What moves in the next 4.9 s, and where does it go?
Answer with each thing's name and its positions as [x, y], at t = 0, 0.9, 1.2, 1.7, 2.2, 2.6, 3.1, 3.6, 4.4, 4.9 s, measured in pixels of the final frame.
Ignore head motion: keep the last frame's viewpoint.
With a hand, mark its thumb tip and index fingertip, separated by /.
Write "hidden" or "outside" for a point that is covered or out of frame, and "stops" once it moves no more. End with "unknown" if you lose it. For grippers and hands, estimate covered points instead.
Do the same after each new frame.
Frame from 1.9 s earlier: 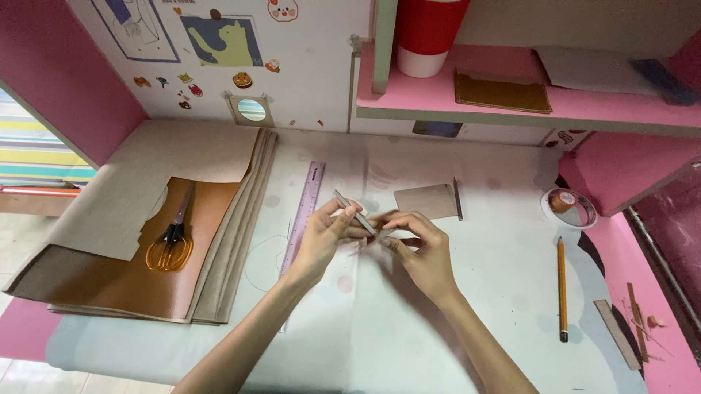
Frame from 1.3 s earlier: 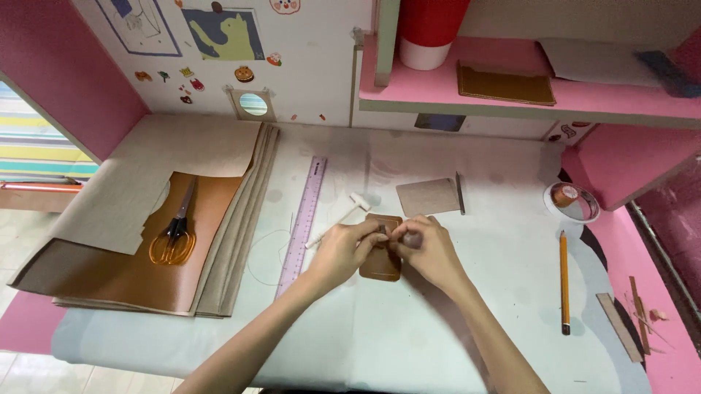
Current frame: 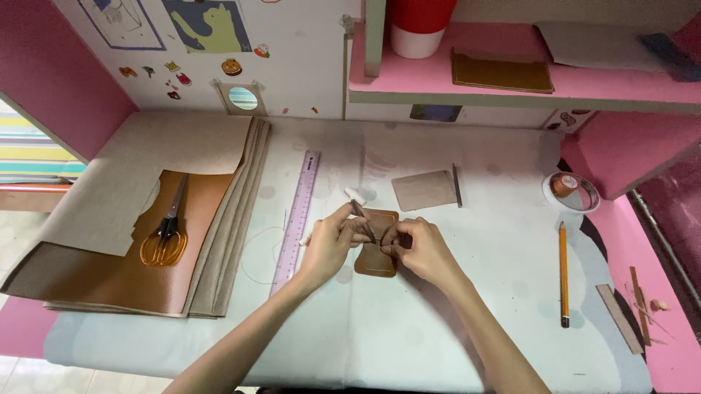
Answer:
slim metal leather punch: [364, 221] [371, 220] [370, 219] [380, 223] [383, 226] [399, 229] [384, 223] [378, 218] [390, 218] [399, 218]
left hand: [358, 220]/[366, 219] [365, 225]/[373, 225] [367, 222]/[375, 222] [379, 226]/[375, 236] [380, 228]/[377, 234] [380, 238]/[387, 240] [377, 231]/[376, 236] [375, 228]/[371, 231] [366, 234]/[364, 241] [353, 229]/[354, 218]
right hand: [381, 250]/[385, 246] [385, 251]/[390, 248] [386, 249]/[388, 247] [388, 249]/[389, 247] [389, 252]/[390, 249] [390, 253]/[395, 250] [397, 246]/[392, 238] [389, 231]/[387, 221] [370, 204]/[345, 204] [385, 221]/[382, 230]

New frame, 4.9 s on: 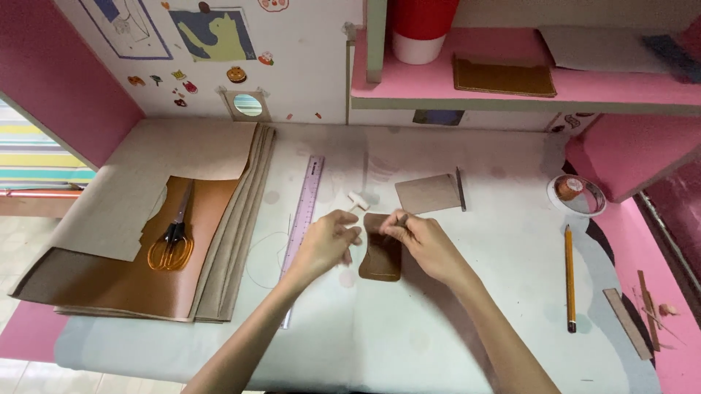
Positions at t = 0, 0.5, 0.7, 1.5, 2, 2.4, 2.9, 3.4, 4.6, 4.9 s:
small brown leather piece: [381, 247] [383, 249] [383, 238] [383, 232] [385, 233] [385, 234] [383, 247] [381, 257] [383, 266] [383, 266]
slim metal leather punch: [401, 222] [411, 256] [411, 262] [407, 264] [410, 269] [409, 270] [399, 255] [389, 227] hidden hidden
left hand: [356, 233]/[356, 222] [372, 254]/[377, 247] [376, 241]/[375, 245] [374, 232]/[378, 236] [375, 233]/[384, 231] [374, 239]/[388, 222] [365, 251]/[377, 239] [382, 232]/[388, 218] [362, 250]/[363, 247] [375, 251]/[375, 254]
right hand: [387, 225]/[384, 234] [398, 254]/[388, 248] [409, 267]/[390, 247] [409, 261]/[391, 248] [415, 260]/[392, 249] [412, 264]/[389, 248] [404, 259]/[383, 249] [405, 245]/[391, 243] [321, 209]/[349, 244] [351, 205]/[371, 241]

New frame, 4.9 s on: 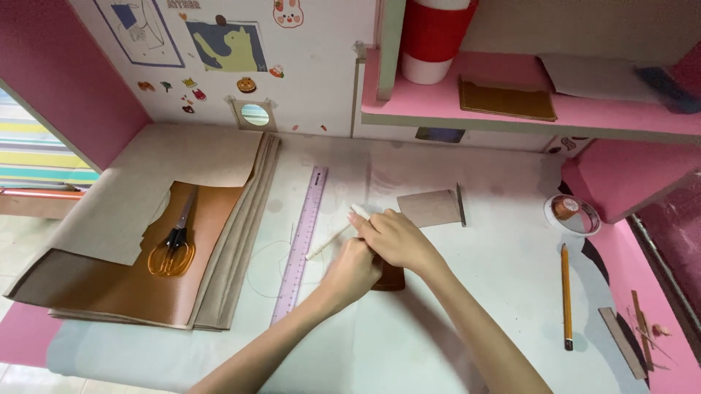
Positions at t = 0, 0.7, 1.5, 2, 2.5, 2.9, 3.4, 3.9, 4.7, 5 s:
left hand: [377, 262]/[377, 266] [378, 264]/[377, 267] [375, 262]/[377, 265] [368, 258]/[369, 261] [367, 260]/[367, 264] [386, 246]/[385, 244] [383, 253]/[384, 256] [362, 251]/[373, 258] [367, 252]/[382, 261] [367, 253]/[379, 262]
right hand: [357, 216]/[375, 253] [363, 229]/[378, 255] [362, 227]/[378, 251] [342, 228]/[362, 245] [343, 228]/[363, 244] [355, 206]/[345, 220] [370, 223]/[355, 233] [360, 211]/[346, 240] [374, 216]/[360, 243] [371, 217]/[359, 244]

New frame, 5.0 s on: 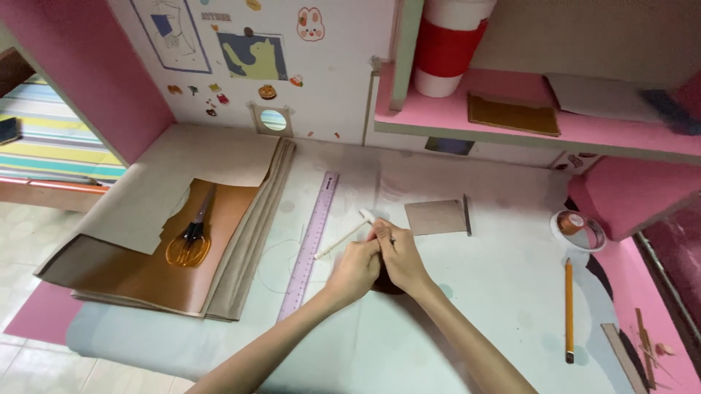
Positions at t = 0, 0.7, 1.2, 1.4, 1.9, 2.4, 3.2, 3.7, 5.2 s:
small brown leather piece: [384, 279] [384, 279] [384, 279] [384, 279] [369, 229] [367, 228] [381, 257] stops
slim metal leather punch: hidden hidden hidden hidden [346, 212] [348, 215] [375, 238] [373, 237] [368, 235]
left hand: [372, 255]/[383, 264] [369, 254]/[378, 265] [376, 255]/[386, 263] [370, 252]/[377, 260] [350, 216]/[364, 221] [347, 221]/[361, 224] [386, 247]/[384, 249] [377, 242]/[375, 253] [369, 238]/[376, 237]
right hand: [377, 219]/[364, 245] [372, 216]/[367, 247] [385, 220]/[374, 248] [366, 219]/[368, 243] [398, 215]/[404, 197] [369, 237]/[376, 217] [406, 250]/[402, 248] [390, 271]/[389, 262] [391, 272]/[389, 257]

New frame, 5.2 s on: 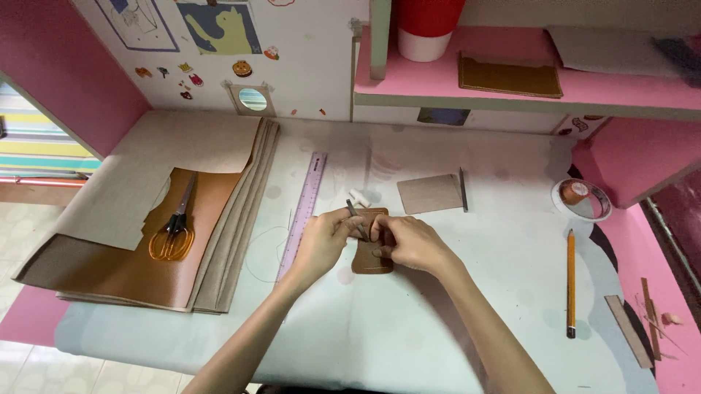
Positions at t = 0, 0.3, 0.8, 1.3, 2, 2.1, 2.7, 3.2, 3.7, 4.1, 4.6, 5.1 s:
slim metal leather punch: [356, 218] [360, 218] [374, 221] [367, 217] hidden hidden hidden hidden hidden hidden hidden hidden
left hand: [357, 221]/[365, 220] [363, 220]/[364, 230] [368, 229]/[357, 244] [368, 229]/[359, 238] [344, 235]/[349, 239] [346, 234]/[352, 237] [349, 233]/[355, 240] [358, 231]/[364, 237] [356, 229]/[360, 240] [354, 231]/[356, 243] [350, 235]/[352, 242] [346, 238]/[346, 247]
right hand: [381, 255]/[379, 240] [383, 255]/[380, 243] [386, 252]/[381, 234] [365, 205]/[354, 213] [339, 207]/[344, 237] [338, 202]/[345, 236] [342, 201]/[356, 236] [360, 198]/[367, 235] [356, 190]/[365, 228] [360, 198]/[364, 231] [357, 205]/[358, 239] [337, 209]/[333, 232]

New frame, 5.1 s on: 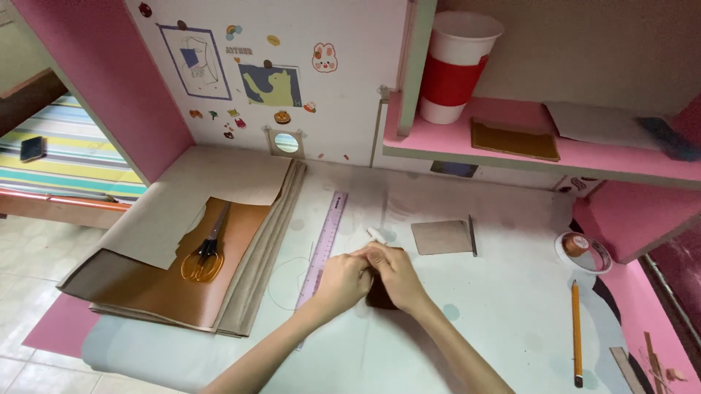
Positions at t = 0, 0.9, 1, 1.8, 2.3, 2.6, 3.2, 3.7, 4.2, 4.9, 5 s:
small brown leather piece: [379, 290] [379, 290] [379, 290] [379, 290] [379, 290] [379, 290] [379, 290] [379, 290] [379, 290] [378, 275] [377, 274]
left hand: [363, 272]/[362, 281] [371, 269]/[370, 280] [369, 271]/[369, 282] [367, 271]/[366, 279] [375, 268]/[378, 275] [363, 273]/[362, 279] [365, 272]/[364, 279] [379, 269]/[379, 275] [364, 257]/[356, 244] [368, 273]/[366, 252] [367, 272]/[365, 251]
right hand: [362, 243]/[356, 264] [386, 235]/[384, 270] [382, 243]/[385, 272] [368, 241]/[363, 264] [391, 239]/[392, 268] [367, 241]/[375, 271] [366, 240]/[360, 267] [395, 245]/[387, 269] [393, 249]/[385, 256] stops

